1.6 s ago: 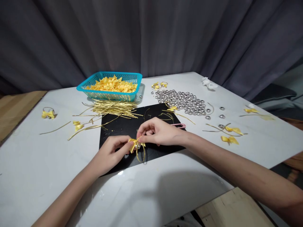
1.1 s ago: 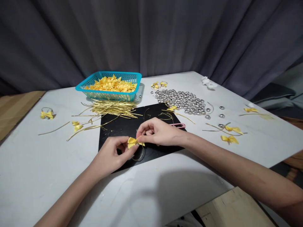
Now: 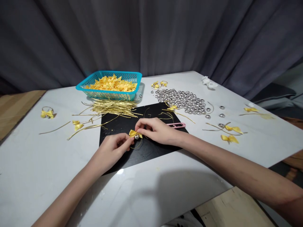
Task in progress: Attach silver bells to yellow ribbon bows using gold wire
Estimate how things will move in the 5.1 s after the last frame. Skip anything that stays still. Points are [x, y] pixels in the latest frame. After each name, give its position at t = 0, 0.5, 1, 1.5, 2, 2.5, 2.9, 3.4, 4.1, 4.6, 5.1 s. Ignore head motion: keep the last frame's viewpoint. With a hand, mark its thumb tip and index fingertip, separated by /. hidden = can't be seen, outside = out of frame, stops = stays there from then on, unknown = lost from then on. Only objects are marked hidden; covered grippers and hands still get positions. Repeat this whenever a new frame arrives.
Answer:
yellow ribbon bow with silver bell: [135, 134] [132, 137] [129, 139] [127, 139] [135, 135] [132, 136] stops
needle with gold thread: [136, 146] [124, 166] [135, 141] [125, 128] [132, 139] [129, 138] [131, 140] [132, 141] [132, 142] [132, 141] [131, 139]
left hand: [136, 138]/[131, 149] [135, 146]/[131, 153] [116, 125]/[118, 125] [115, 127]/[118, 124] [124, 133]/[120, 139] [127, 140]/[118, 157] [128, 140]/[117, 154] [130, 139]/[121, 155] [131, 141]/[120, 156] [129, 138]/[119, 154] [127, 138]/[120, 154]
right hand: [137, 131]/[136, 133] [137, 130]/[136, 129] [129, 146]/[131, 127] [130, 141]/[130, 140] [140, 122]/[142, 127] [134, 133]/[137, 137] [134, 135]/[137, 138] [131, 143]/[136, 140] [132, 140]/[139, 141] stops

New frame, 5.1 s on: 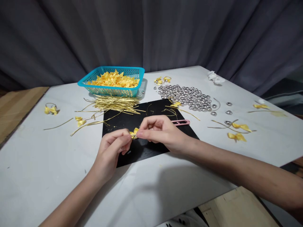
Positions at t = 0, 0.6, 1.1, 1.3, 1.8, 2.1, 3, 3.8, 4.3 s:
needle with gold thread: [134, 136] [133, 135] [143, 130] [141, 139] [139, 142] [138, 135] [138, 137] [138, 134] [138, 134]
left hand: [130, 134]/[123, 150] [129, 134]/[128, 149] [128, 127]/[132, 129] [131, 130]/[129, 129] [138, 134]/[135, 134] [138, 133]/[136, 132] [138, 134]/[135, 132] [140, 136]/[135, 133] [138, 134]/[135, 133]
right hand: [133, 137]/[141, 137] [132, 137]/[135, 135] [139, 127]/[142, 129] [139, 136]/[143, 137] [139, 135]/[141, 137] stops

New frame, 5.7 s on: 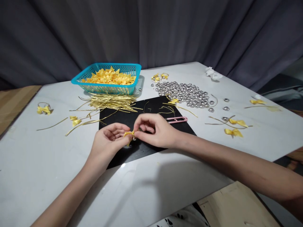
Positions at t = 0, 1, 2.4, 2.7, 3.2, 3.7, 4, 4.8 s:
yellow ribbon bow with silver bell: [131, 136] [133, 137] [137, 137] [143, 144] [139, 142] [131, 127] [132, 128] [136, 142]
needle with gold thread: [132, 134] [135, 134] [139, 132] [147, 131] [157, 124] [147, 155] [158, 147] [166, 140]
left hand: [135, 137]/[129, 131] [135, 137]/[129, 134] [139, 138]/[140, 141] [142, 142]/[142, 149] [138, 140]/[137, 147] [133, 128]/[130, 135] [133, 130]/[130, 136] [136, 142]/[132, 148]
right hand: [136, 133]/[136, 131] [134, 140]/[136, 136] [134, 124]/[133, 130] [141, 124]/[151, 127] [173, 109]/[180, 115] [178, 186]/[178, 200] [185, 161]/[191, 177] [192, 140]/[190, 147]

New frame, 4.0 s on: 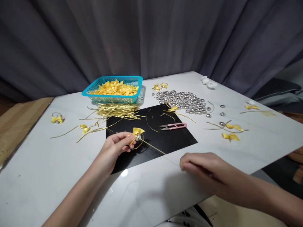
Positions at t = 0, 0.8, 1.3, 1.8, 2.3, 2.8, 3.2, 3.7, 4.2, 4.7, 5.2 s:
yellow ribbon bow with silver bell: [137, 134] [142, 146] [137, 136] [119, 123] [124, 126] [136, 135] [140, 138] [142, 141] [141, 139] [142, 141] [143, 142]
needle with gold thread: [160, 151] [168, 145] [161, 152] [155, 158] [142, 158] [145, 147] [144, 148] [146, 148] stops
left hand: [139, 136]/[136, 142] [142, 146]/[139, 152] [138, 139]/[136, 142] [121, 126]/[119, 128] [125, 129]/[123, 130] [135, 136]/[133, 144] [140, 139]/[138, 145] [142, 142]/[140, 149] [142, 141]/[139, 148] [143, 144]/[140, 150] [143, 144]/[139, 152]
right hand: [185, 163]/[191, 178] [190, 145]/[190, 150] [194, 169]/[186, 175] [209, 200]/[192, 198] [203, 200]/[182, 199] [148, 136]/[145, 136] [147, 140]/[147, 144] [152, 143]/[148, 146] [154, 143]/[151, 148] [154, 141]/[150, 143] [154, 142]/[150, 146]

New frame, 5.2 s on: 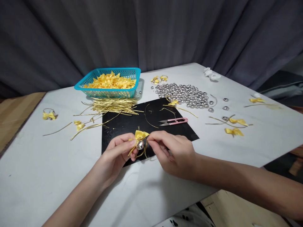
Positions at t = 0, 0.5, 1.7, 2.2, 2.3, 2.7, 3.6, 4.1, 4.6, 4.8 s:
yellow ribbon bow with silver bell: [140, 139] [141, 143] [144, 147] stops
needle with gold thread: [145, 146] [146, 148] [149, 155] [149, 151] [149, 151] [148, 150] [149, 151] [148, 153] [147, 150] [147, 150]
left hand: [139, 142]/[135, 150] [142, 144]/[139, 152] [147, 149]/[142, 157] [145, 147]/[139, 158] [145, 148]/[141, 158] [144, 147]/[140, 158] [144, 147]/[139, 158] [145, 147]/[140, 158] [143, 146]/[136, 160] [142, 145]/[135, 159]
right hand: [152, 140]/[148, 144] [152, 143]/[148, 146] [153, 147]/[149, 150] [153, 147]/[152, 150] [154, 146]/[152, 150] [156, 146]/[152, 149] [156, 148]/[151, 152] [154, 149]/[149, 151] [154, 147]/[145, 149] [153, 147]/[145, 149]

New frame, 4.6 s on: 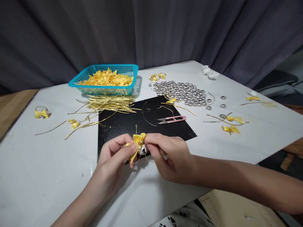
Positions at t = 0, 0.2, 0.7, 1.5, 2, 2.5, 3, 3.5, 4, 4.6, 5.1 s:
needle with gold thread: [144, 148] [144, 149] [145, 149] [144, 147] [144, 148] [140, 147] [141, 143] [152, 131] [162, 119] [175, 115] hidden
left hand: [140, 144]/[133, 159] [139, 144]/[132, 158] [141, 147]/[132, 159] [137, 146]/[128, 160] [137, 147]/[129, 159] [135, 145]/[128, 156] [141, 147]/[132, 157] [141, 145]/[135, 152] [138, 142]/[131, 151] [138, 142]/[132, 149] [137, 141]/[132, 146]
right hand: [152, 146]/[142, 148] [150, 145]/[142, 147] [150, 148]/[143, 152] [143, 148]/[140, 148] [144, 149]/[145, 155] [145, 145]/[145, 144] [145, 141]/[144, 145] [161, 119]/[160, 126] [184, 94]/[181, 98] [294, 33]/[265, 46] unknown

